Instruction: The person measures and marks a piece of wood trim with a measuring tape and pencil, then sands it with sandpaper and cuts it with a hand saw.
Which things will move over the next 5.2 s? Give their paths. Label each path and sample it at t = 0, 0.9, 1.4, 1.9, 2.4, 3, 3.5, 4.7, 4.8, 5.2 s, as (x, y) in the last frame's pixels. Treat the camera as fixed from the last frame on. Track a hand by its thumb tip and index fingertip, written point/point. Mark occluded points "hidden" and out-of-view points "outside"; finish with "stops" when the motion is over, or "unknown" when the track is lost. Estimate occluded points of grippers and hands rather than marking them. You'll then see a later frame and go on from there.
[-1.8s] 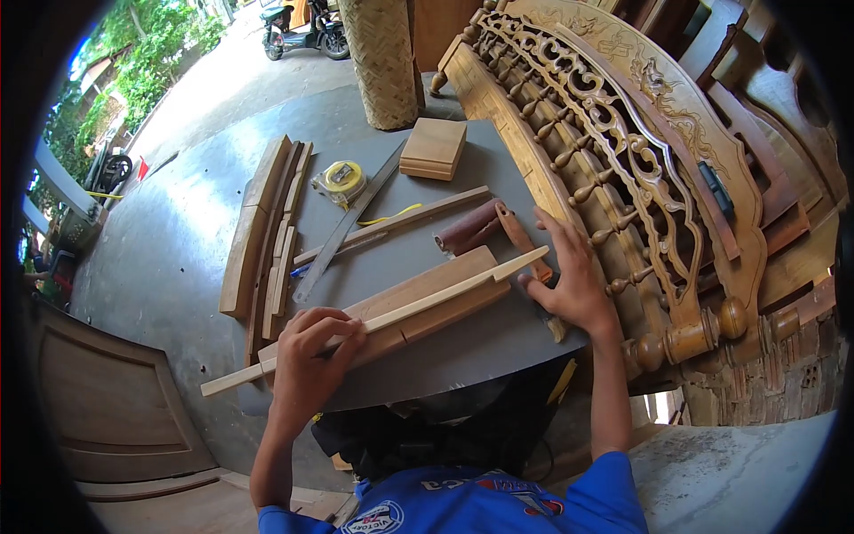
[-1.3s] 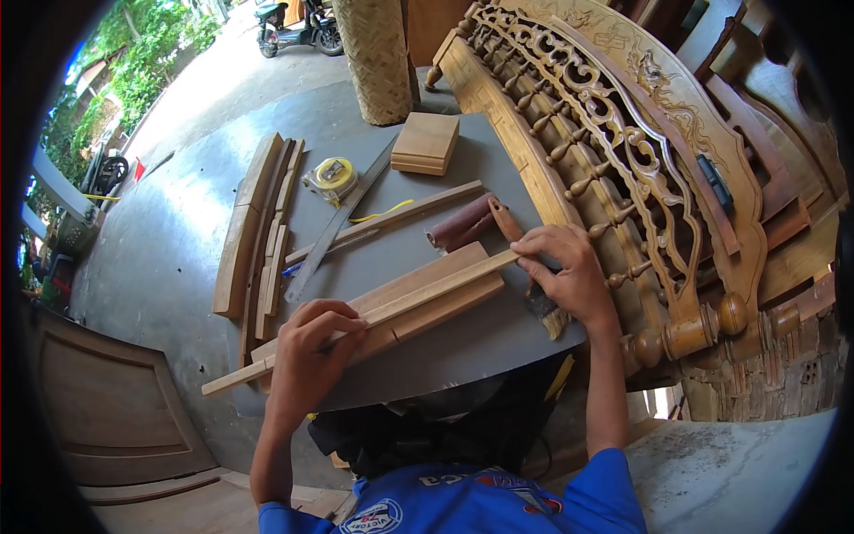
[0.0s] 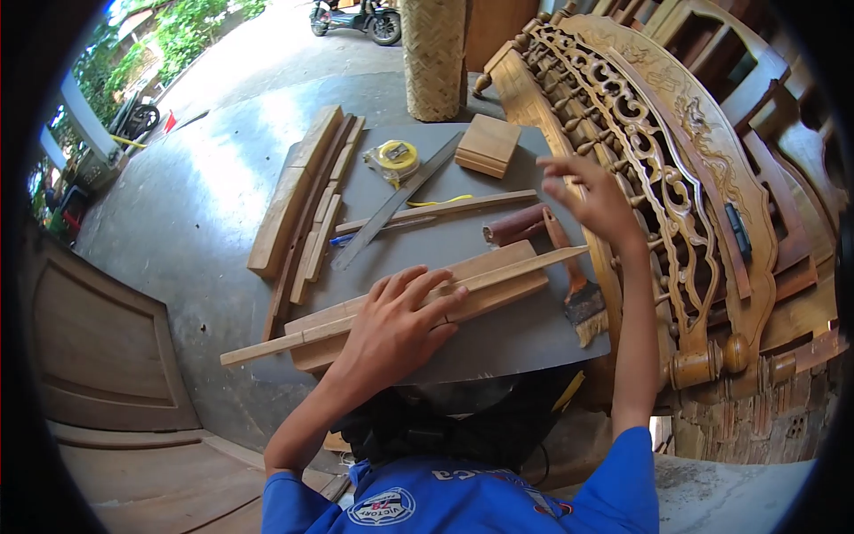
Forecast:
long thin pale wood trim strip with notched end: (414, 302) (371, 315) (371, 315) (423, 295) (424, 189) (391, 322) (386, 337) (458, 347) (466, 335) (462, 284)
yellow and clear tape measure: (395, 159) (390, 156) (416, 46) (664, 296) (665, 350) (597, 317) (563, 297) (571, 311) (597, 317) (518, 294)
left hand: (451, 331)/(464, 293) (382, 405)/(383, 382) (388, 428)/(392, 414) (462, 317)/(472, 290) outside/(431, 16) (344, 339)/(346, 330) (347, 356)/(369, 375) (327, 402)/(310, 396) (319, 398)/(302, 389) (344, 342)/(336, 328)
right hand: (545, 188)/(545, 165) (390, 178)/(385, 132) (371, 93)/(418, 10) (650, 337)/(681, 261) (668, 387)/(672, 301) (576, 341)/(603, 280) (541, 319)/(563, 264) (546, 336)/(574, 275) (574, 347)/(604, 279) (502, 329)/(510, 258)

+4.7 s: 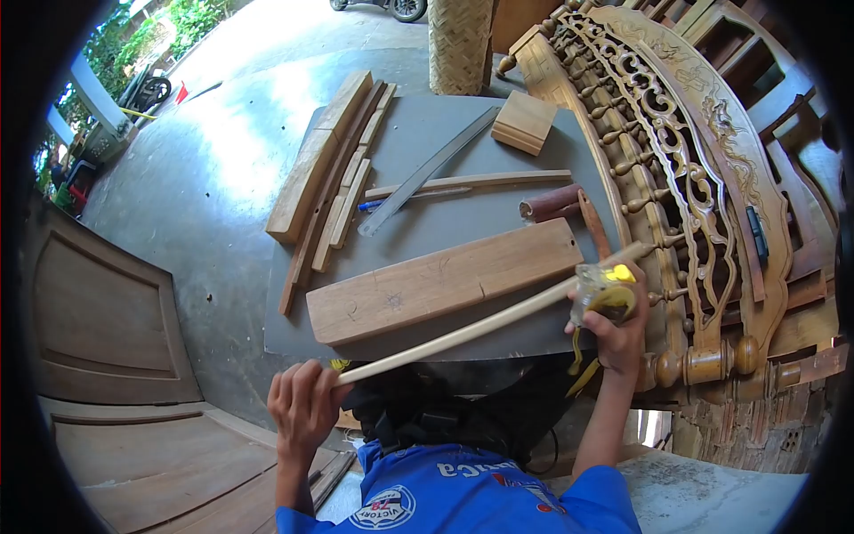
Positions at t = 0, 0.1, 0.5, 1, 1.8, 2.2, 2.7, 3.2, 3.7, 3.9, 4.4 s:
long thin pale wood trim strip with notched end: (487, 324) (493, 313) (493, 259) (474, 265) (512, 245) (524, 242) (477, 267) stops
yellow and clear tape measure: (606, 294) (632, 301) (564, 269) (389, 273) (397, 276) (399, 283) (574, 225) (585, 212) stops
left hand: (346, 378)/(330, 371) (340, 373)/(322, 363) (373, 314)/(364, 298) (345, 310)/(345, 268) (356, 298)/(359, 263) (350, 289)/(354, 284) (344, 283)/(342, 290) (348, 286)/(343, 294) (357, 285)/(357, 282) stops
right hand: (583, 317)/(611, 258) (611, 330)/(640, 264) (546, 306)/(564, 232) (397, 306)/(364, 250) (405, 304)/(374, 251) (422, 309)/(376, 270) (576, 251)/(558, 221) (593, 232)/(562, 214) (587, 230)/(589, 170) (584, 228)/(589, 170) (588, 234)/(591, 171)

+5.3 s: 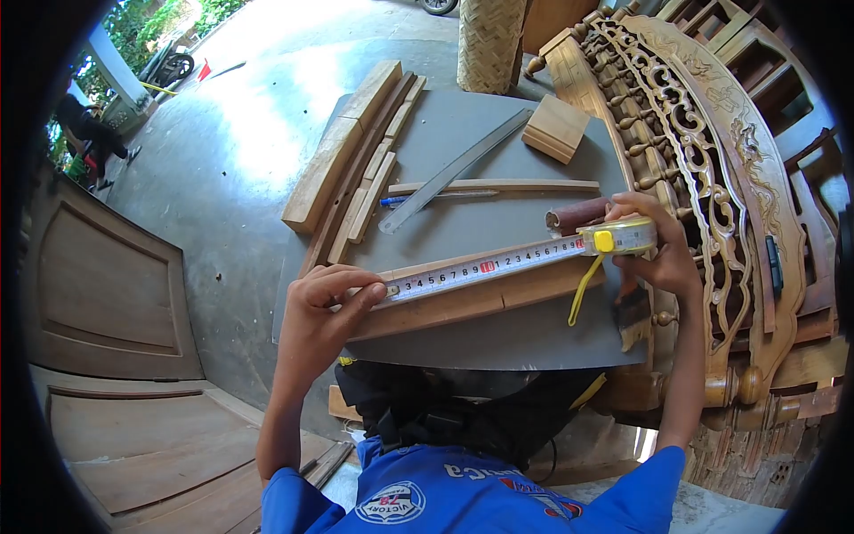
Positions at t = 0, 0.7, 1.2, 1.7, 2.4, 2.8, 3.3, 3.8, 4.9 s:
yellow and clear tape measure: (619, 238) (618, 238) (614, 221) (599, 218) (600, 226) (595, 227) (600, 218) (623, 198) (596, 229)
left hand: (383, 291)/(381, 281) (371, 293)/(377, 278) (364, 291)/(376, 280) (376, 296)/(376, 281) (370, 307)/(370, 293) stops
right hand: (615, 265)/(615, 199) (613, 265)/(620, 220) (613, 249)/(619, 196) (607, 244)/(603, 200) (597, 256)/(592, 208) (597, 255)/(588, 211) (598, 249)/(599, 189) (616, 235)/(619, 166) (605, 261)/(594, 201)

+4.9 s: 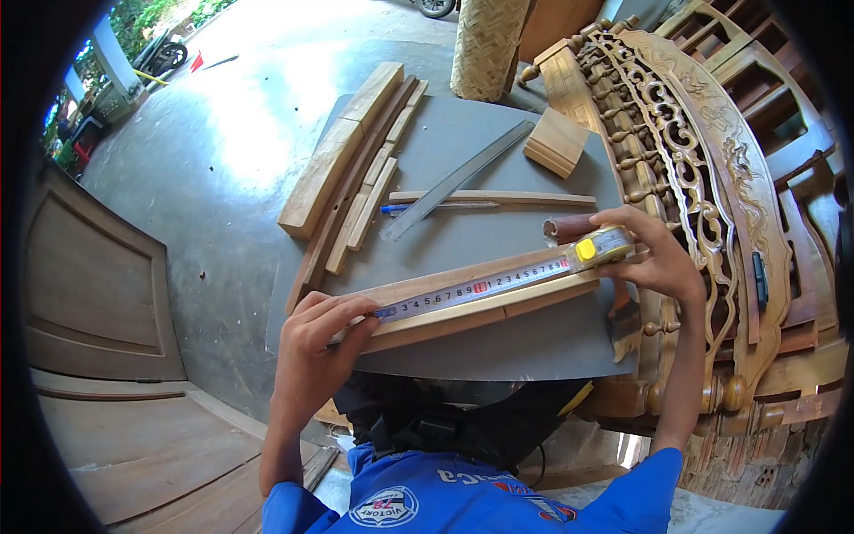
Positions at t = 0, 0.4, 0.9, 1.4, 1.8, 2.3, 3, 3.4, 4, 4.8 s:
long thin pale wood trim strip with notched end: (496, 302) (492, 301) (474, 306) (474, 312) (544, 300) (518, 301) (491, 301) (470, 306) (439, 313) (486, 286)
yellow and clear tape measure: (600, 248) (591, 246) (578, 243) (583, 247) (604, 245) (602, 244) (589, 244) (586, 243) (581, 243) (556, 236)
blue and clear pen: (439, 206) (439, 206) (454, 209) (469, 213) (423, 190) (661, 296) (630, 341) (592, 386) (463, 285) (491, 294)
steel ruler: (456, 178) (456, 178) (458, 159) (447, 165) stops
right hand: (603, 276)/(596, 219) (502, 202)/(493, 182) (396, 215)/(402, 208) (378, 207)/(382, 203) (238, 195)/(257, 176) (631, 287)/(649, 268) (699, 264)/(678, 253) (746, 366)/(747, 346) (412, 273)/(425, 263) (387, 290)/(430, 304)

